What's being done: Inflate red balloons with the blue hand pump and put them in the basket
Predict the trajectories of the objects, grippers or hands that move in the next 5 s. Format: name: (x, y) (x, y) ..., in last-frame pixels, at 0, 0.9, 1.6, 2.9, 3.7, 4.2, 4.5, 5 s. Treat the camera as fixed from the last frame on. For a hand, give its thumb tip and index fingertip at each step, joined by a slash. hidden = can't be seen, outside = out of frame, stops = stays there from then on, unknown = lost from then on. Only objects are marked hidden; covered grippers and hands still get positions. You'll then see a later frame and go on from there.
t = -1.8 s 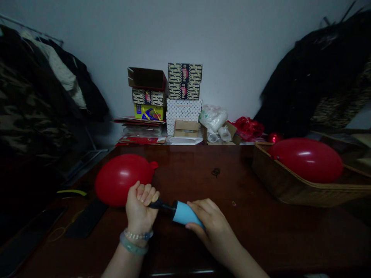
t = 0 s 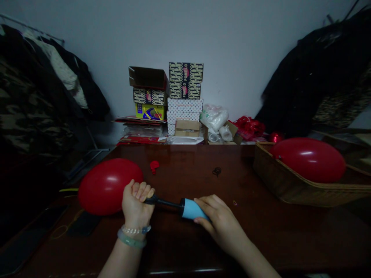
red balloon: (109, 186) (101, 190) (100, 188) (94, 188) (67, 196) (106, 190) (120, 178) (92, 190)
left hand: (139, 180)/(133, 198) (134, 181)/(127, 196) (133, 180)/(126, 196) (130, 179)/(125, 197) (124, 177)/(121, 197) (144, 179)/(140, 198) (146, 179)/(142, 199) (130, 179)/(126, 197)
right hand: (196, 218)/(193, 200) (201, 217)/(196, 199) (197, 221)/(194, 201) (200, 216)/(195, 198) (199, 218)/(194, 200) (194, 220)/(190, 201) (190, 225)/(188, 204) (199, 216)/(195, 200)

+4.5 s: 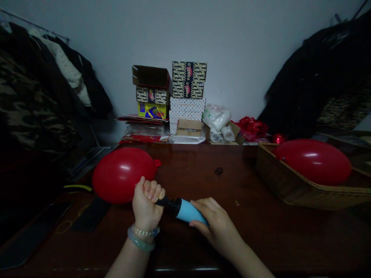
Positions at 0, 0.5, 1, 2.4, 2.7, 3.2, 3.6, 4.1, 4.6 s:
red balloon: (123, 175) (96, 187) (108, 182) (76, 193) (113, 181) (99, 183) (101, 183) (119, 180) (104, 182)
blue hand pump: (183, 209) (191, 205) (183, 209) (191, 208) (186, 210) (188, 208) (191, 206) (183, 211) (190, 208)
left hand: (148, 177)/(144, 196) (133, 177)/(128, 194) (141, 175)/(140, 196) (128, 175)/(123, 194) (144, 176)/(141, 195) (138, 177)/(133, 195) (136, 178)/(132, 194) (147, 177)/(143, 195) (136, 177)/(131, 194)
right hand: (192, 224)/(190, 203) (200, 215)/(196, 199) (193, 222)/(191, 201) (200, 218)/(197, 199) (194, 222)/(192, 201) (196, 220)/(193, 200) (198, 217)/(195, 198) (191, 224)/(190, 202) (198, 219)/(195, 200)

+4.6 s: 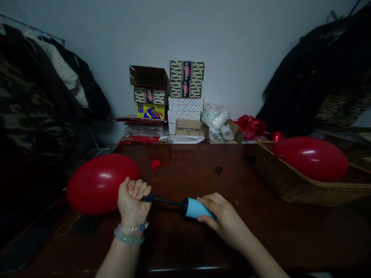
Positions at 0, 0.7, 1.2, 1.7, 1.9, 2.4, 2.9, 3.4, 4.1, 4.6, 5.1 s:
red balloon: (102, 184) (85, 186) (122, 179) (100, 186) (94, 188) (119, 172) (94, 186) (116, 179) (113, 181) (100, 178) (117, 175)
blue hand pump: (190, 208) (190, 208) (184, 209) (191, 207) (193, 207) (183, 210) (192, 206) (181, 209) (186, 209) stops
left hand: (135, 178)/(130, 195) (132, 177)/(127, 195) (147, 178)/(142, 196) (133, 179)/(127, 194) (131, 179)/(124, 194) (145, 179)/(139, 197) (130, 179)/(124, 195) (145, 179)/(139, 196) (142, 179)/(136, 195) (133, 178)/(127, 195) (144, 179)/(138, 195)
right hand: (198, 218)/(194, 200) (199, 219)/(195, 200) (193, 222)/(191, 200) (201, 219)/(196, 200) (203, 217)/(198, 199) (193, 223)/(190, 200) (202, 216)/(197, 197) (190, 223)/(188, 201) (195, 221)/(192, 200) (199, 219)/(194, 199) (196, 219)/(193, 199)

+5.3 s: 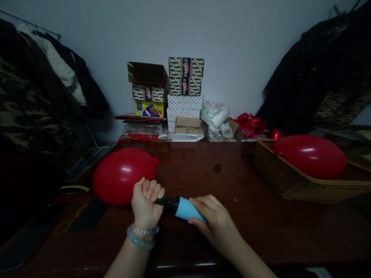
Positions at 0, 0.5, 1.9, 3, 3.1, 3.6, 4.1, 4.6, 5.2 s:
red balloon: (124, 176) (85, 191) (128, 178) (103, 180) (88, 185) (119, 177) (103, 176) (112, 181) (97, 182)
blue hand pump: (181, 208) (191, 202) (183, 209) (183, 208) (186, 207) (185, 208) (184, 207) (189, 207) (189, 207)
left hand: (149, 178)/(143, 195) (126, 177)/(121, 194) (151, 178)/(146, 196) (138, 178)/(132, 194) (131, 177)/(126, 194) (143, 179)/(139, 195) (134, 178)/(128, 194) (142, 178)/(135, 194) (133, 177)/(126, 194)
right hand: (190, 221)/(188, 199) (202, 211)/(197, 195) (191, 220)/(189, 201) (194, 219)/(190, 200) (198, 218)/(193, 199) (195, 218)/(191, 200) (196, 218)/(192, 199) (199, 217)/(194, 200) (201, 217)/(195, 199)

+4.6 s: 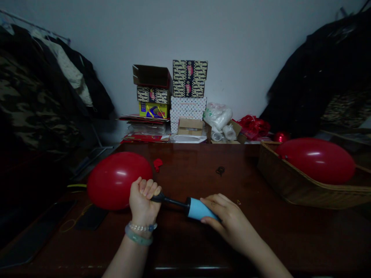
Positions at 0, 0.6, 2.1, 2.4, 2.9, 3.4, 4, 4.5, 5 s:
red balloon: (118, 180) (104, 180) (108, 180) (125, 178) (92, 187) (125, 177) (90, 184) (122, 178) (86, 188)
left hand: (146, 178)/(140, 194) (138, 177)/(131, 193) (140, 178)/(134, 194) (152, 179)/(146, 195) (131, 177)/(126, 193) (152, 178)/(146, 196) (131, 176)/(125, 194) (151, 179)/(145, 196) (131, 178)/(125, 194)
right hand: (203, 219)/(198, 201) (204, 219)/(199, 200) (203, 219)/(199, 201) (196, 223)/(193, 203) (207, 217)/(202, 200) (196, 222)/(193, 202) (206, 217)/(201, 200) (195, 221)/(193, 202) (207, 216)/(202, 200)

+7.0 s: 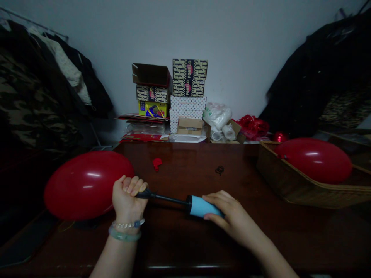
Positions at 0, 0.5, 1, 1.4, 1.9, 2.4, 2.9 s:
red balloon: (89, 185) (126, 176) (111, 179) (97, 187) (114, 176) (105, 179) (124, 171)
left hand: (131, 176)/(125, 192) (151, 178)/(145, 194) (140, 177)/(135, 193) (142, 177)/(137, 193) (148, 177)/(142, 194) (138, 176)/(132, 193) (148, 177)/(143, 194)
right hand: (205, 217)/(201, 199) (197, 221)/(195, 201) (202, 219)/(199, 201) (204, 216)/(201, 201) (198, 222)/(195, 202) (204, 216)/(201, 201) (197, 220)/(195, 201)

